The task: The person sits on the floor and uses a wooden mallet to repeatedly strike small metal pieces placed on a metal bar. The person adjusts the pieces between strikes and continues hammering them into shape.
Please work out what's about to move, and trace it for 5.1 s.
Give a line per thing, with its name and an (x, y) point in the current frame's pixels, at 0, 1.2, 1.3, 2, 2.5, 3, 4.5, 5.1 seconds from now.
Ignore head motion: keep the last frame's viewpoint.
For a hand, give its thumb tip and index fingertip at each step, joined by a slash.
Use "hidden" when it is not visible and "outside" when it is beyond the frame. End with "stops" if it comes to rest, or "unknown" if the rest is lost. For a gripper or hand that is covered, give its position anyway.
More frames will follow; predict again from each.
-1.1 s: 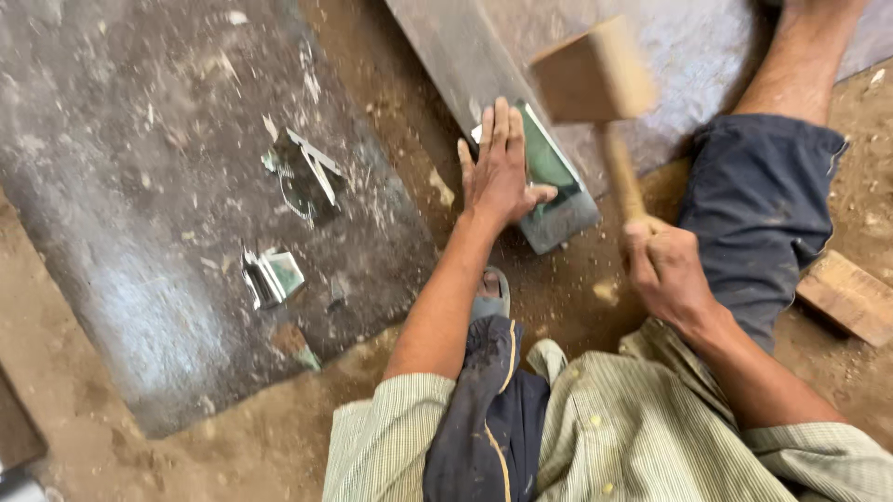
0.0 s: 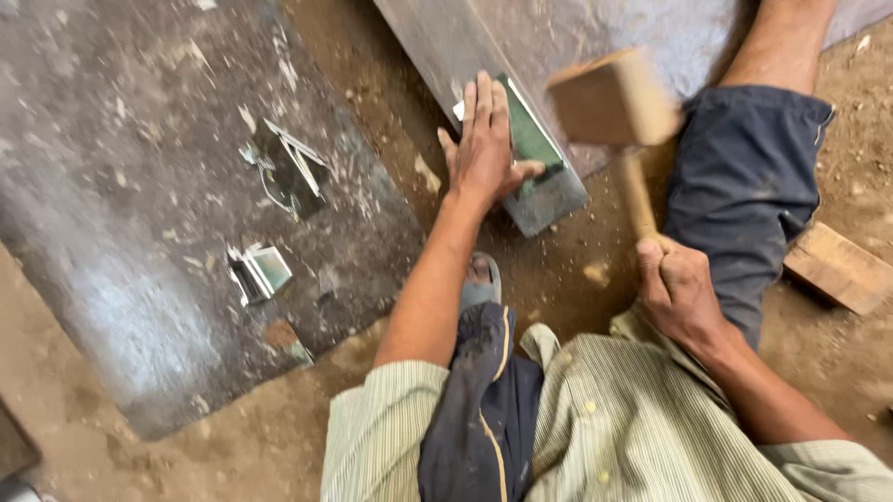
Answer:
wooden mallet: (624, 139) (632, 163) (578, 149) (560, 113) (561, 94) (628, 124) stops
greenish sheet-metal piece with beaded edge: (520, 132) (518, 128) (519, 132) (517, 133) (514, 136) (504, 131) (495, 132) (379, 239)
left hand: (539, 177)/(494, 86) (541, 174)/(493, 78) (539, 175)/(493, 75) (542, 172)/(477, 77) (539, 170)/(477, 77) (529, 167)/(469, 77) (455, 129)/(453, 130) (289, 189)/(276, 193)
right hand: (637, 241)/(645, 268) (620, 228)/(625, 241) (612, 227)/(623, 242) (601, 204)/(617, 220) (591, 173)/(606, 196) (605, 203)/(619, 219) (610, 219)/(620, 218) (613, 222)/(624, 215)

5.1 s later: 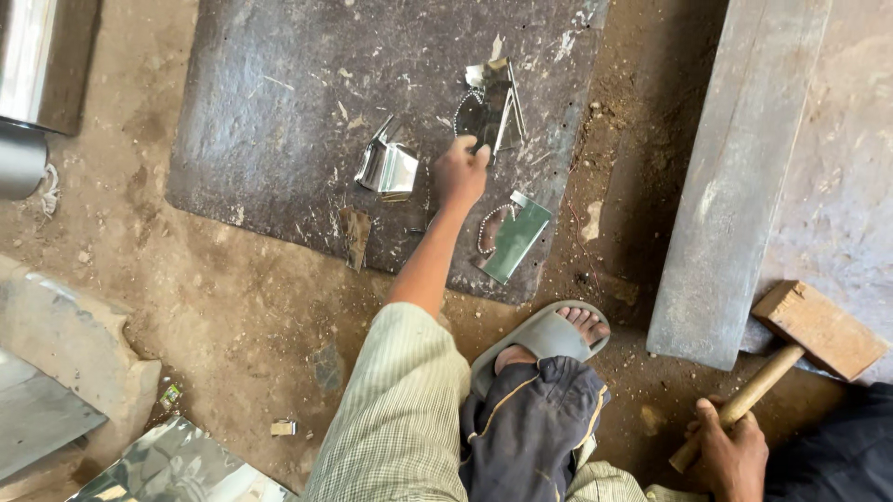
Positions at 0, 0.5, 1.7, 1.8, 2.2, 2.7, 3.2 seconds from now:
wooden mallet: (793, 353) (803, 359) (809, 324) (794, 328) (764, 302) (753, 353) (767, 368)
shiny sheet-metal piece with beaded edge: (486, 112) (510, 121) (682, 270) stops
left hand: (490, 143)/(476, 135) (525, 156)/(523, 151) (682, 252)/(663, 255) (676, 251)/(661, 257) (684, 251)/(666, 253) (678, 250)/(667, 250) (677, 248)/(670, 244)
right hand: (702, 403)/(712, 404) (751, 406)/(723, 411) (760, 400)/(733, 421) (749, 385)/(727, 404) (736, 402)/(725, 428) (728, 444)/(713, 462) (732, 448)/(709, 472)

